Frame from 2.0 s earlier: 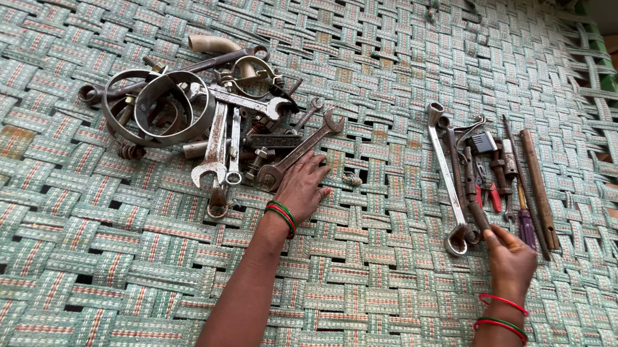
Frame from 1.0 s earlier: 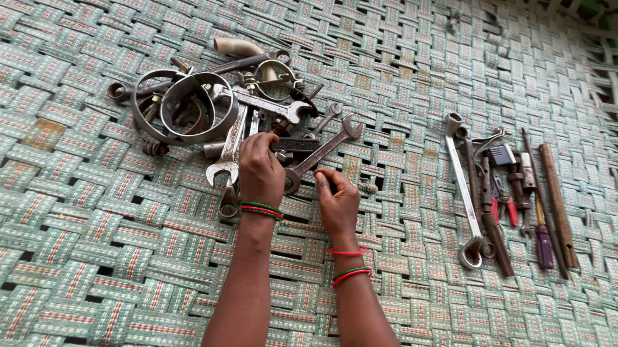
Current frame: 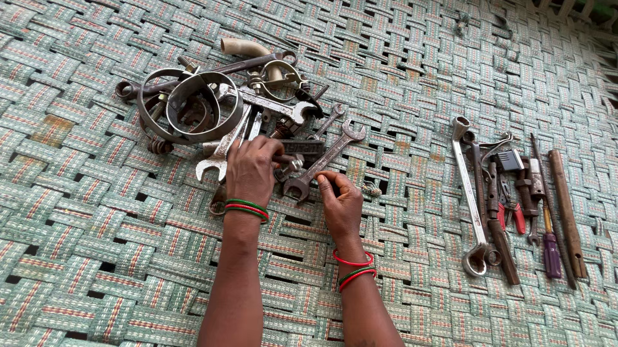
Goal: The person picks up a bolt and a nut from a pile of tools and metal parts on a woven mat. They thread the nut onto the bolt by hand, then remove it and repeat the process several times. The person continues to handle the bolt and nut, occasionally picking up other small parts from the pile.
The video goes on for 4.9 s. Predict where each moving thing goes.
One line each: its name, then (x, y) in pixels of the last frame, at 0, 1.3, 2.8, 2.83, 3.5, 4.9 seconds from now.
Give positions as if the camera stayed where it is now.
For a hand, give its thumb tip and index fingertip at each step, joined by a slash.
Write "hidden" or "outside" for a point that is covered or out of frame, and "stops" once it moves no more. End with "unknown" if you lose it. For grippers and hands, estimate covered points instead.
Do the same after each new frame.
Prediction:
large rusty hex bolt: (278, 158) (324, 164) (340, 188) (339, 188) (323, 175) (318, 170)
left hand: (275, 164)/(278, 151) (314, 157)/(316, 147) (334, 160)/(331, 176) (332, 158)/(329, 176) (306, 150)/(314, 168) (301, 147)/(307, 164)
right hand: (320, 178)/(317, 176) (338, 178)/(340, 163) (366, 169)/(348, 193) (366, 170)/(348, 193) (339, 178)/(343, 163) (352, 178)/(346, 170)

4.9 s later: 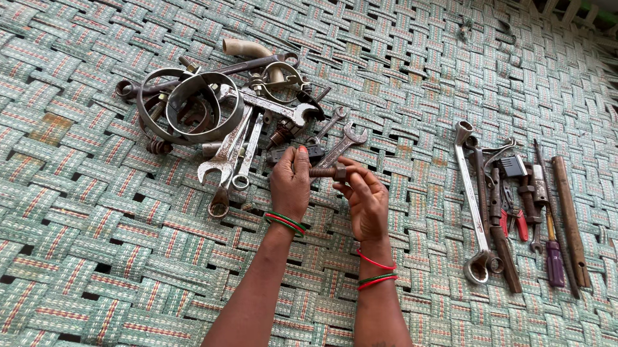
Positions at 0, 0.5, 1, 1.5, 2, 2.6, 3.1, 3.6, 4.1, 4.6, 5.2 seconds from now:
large rusty hex bolt: (320, 173) (321, 174) (323, 173) (321, 172) (322, 173) (327, 162) (322, 162) (325, 162) (326, 163) (331, 170) (341, 178)
left hand: (302, 149)/(309, 166) (306, 149)/(308, 170) (308, 149)/(308, 170) (307, 149)/(308, 171) (311, 149)/(306, 173) (327, 160)/(322, 157) (318, 154)/(317, 155) (321, 154)/(314, 155) (320, 154)/(316, 140) (327, 159)/(323, 148) (340, 181)/(342, 172)
right hand: (353, 180)/(347, 173) (353, 172)/(346, 172) (347, 182)/(349, 167) (353, 179)/(355, 164) (345, 172)/(339, 166) (348, 184)/(358, 173) (343, 186)/(351, 166) (341, 178)/(340, 164) (355, 169)/(342, 167) (345, 179)/(352, 169) (364, 165)/(360, 166)

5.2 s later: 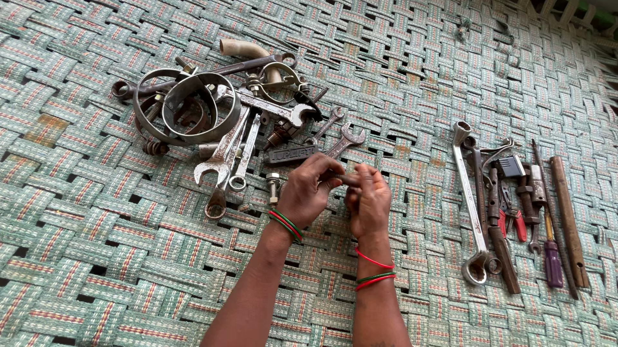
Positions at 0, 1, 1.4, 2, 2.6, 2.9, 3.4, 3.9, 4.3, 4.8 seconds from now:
large rusty hex bolt: (340, 178) (333, 168) (335, 172) (334, 171) (334, 171) (334, 171) (330, 173) (328, 171) stops
rusty hex nut: hidden (350, 167) (347, 173) (350, 174) (352, 173) (349, 174) (345, 179) (341, 175) stops
left hand: (339, 181)/(341, 173) (331, 169)/(328, 162) (330, 173)/(333, 170) (328, 171)/(328, 166) (329, 170)/(329, 165) (329, 170)/(328, 166) (327, 167)/(326, 164) (325, 165)/(325, 163) (321, 161)/(321, 160) (322, 157)/(319, 156)
right hand: (363, 166)/(359, 166) (353, 172)/(353, 155) (358, 172)/(345, 170) (359, 170)/(348, 157) (365, 168)/(353, 162) (360, 169)/(352, 164) (352, 174)/(351, 161) (349, 174)/(348, 162) (342, 176)/(343, 161) (340, 183)/(342, 167)

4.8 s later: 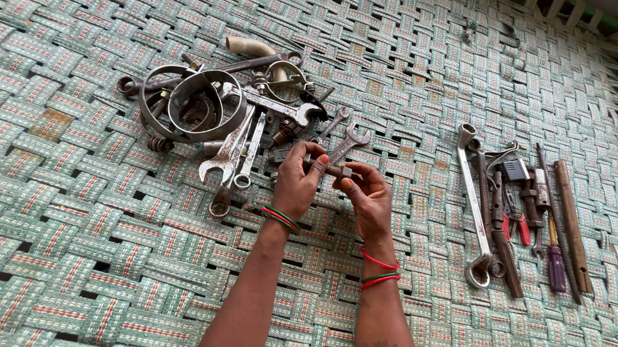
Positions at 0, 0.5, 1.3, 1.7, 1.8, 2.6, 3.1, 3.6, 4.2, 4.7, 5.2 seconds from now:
large rusty hex bolt: (328, 169) (333, 179) (345, 190) (337, 185) (335, 185) (331, 181) (322, 171) (326, 161) (325, 163) (320, 167) (316, 173)
rusty hex nut: (345, 173) (347, 183) hidden hidden hidden (348, 185) (342, 173) (344, 168) (345, 173) (339, 174) (331, 182)
left hand: (326, 157)/(323, 156) (329, 155)/(320, 179) (342, 164)/(333, 178) (330, 157)/(321, 174) (326, 154)/(321, 173) (319, 152)/(322, 173) (311, 147)/(309, 168) (334, 158)/(327, 148) (324, 157)/(322, 152) (306, 147)/(307, 148) (273, 144)/(292, 162)
right hand: (344, 182)/(346, 166) (358, 173)/(346, 175) (374, 171)/(353, 175) (363, 168)/(340, 189) (363, 168)/(340, 188) (360, 171)/(343, 176) (344, 182)/(348, 165) (352, 178)/(353, 165) (347, 175)/(347, 164) (330, 185)/(341, 164) (326, 191)/(329, 171)

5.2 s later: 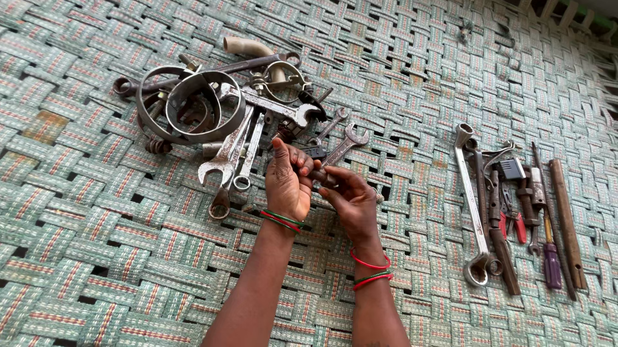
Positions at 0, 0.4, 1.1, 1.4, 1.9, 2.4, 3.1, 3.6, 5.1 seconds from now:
large rusty hex bolt: (315, 173) (315, 172) (314, 172) (315, 172) (315, 171) (317, 174) (321, 169) (332, 173) (334, 166)
left hand: (272, 143)/(290, 162) (269, 145)/(291, 161) (266, 146)/(288, 160) (267, 146)/(290, 162) (268, 147)/(290, 161) (271, 147)/(292, 162) (308, 149)/(314, 146) (329, 157)/(333, 152) (336, 168)/(336, 154)
right hand: (324, 190)/(328, 170) (329, 189)/(334, 171) (333, 180)/(331, 164) (333, 180)/(328, 165) (341, 186)/(340, 167) (341, 176)/(329, 167) (336, 180)/(333, 170) (351, 171)/(341, 177) (345, 173)/(342, 175)

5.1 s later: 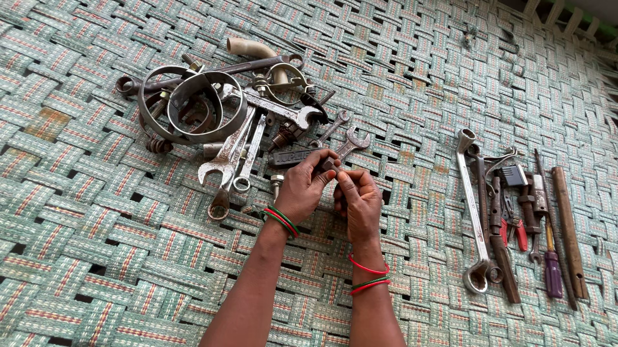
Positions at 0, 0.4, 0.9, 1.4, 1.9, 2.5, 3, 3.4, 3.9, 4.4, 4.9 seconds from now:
large rusty hex bolt: (333, 169) (323, 163) (327, 163) (328, 167) (324, 165) (330, 169) (334, 172) (331, 170) (331, 170) (328, 168) (335, 184)
left hand: (335, 171)/(335, 156) (315, 159)/(316, 144) (321, 160)/(319, 146) (323, 164)/(327, 149) (316, 160)/(316, 148) (320, 163)/(321, 152) (326, 165)/(326, 155) (323, 162)/(323, 152) (322, 162)/(322, 153) (318, 160)/(319, 150) (332, 157)/(327, 179)
right hand: (344, 176)/(342, 178) (366, 172)/(352, 168) (352, 178)/(353, 165) (360, 178)/(353, 171) (353, 182)/(352, 168) (365, 175)/(361, 165) (366, 170)/(355, 165) (366, 174)/(359, 165) (360, 174)/(351, 172) (346, 186)/(351, 168) (365, 185)/(358, 198)

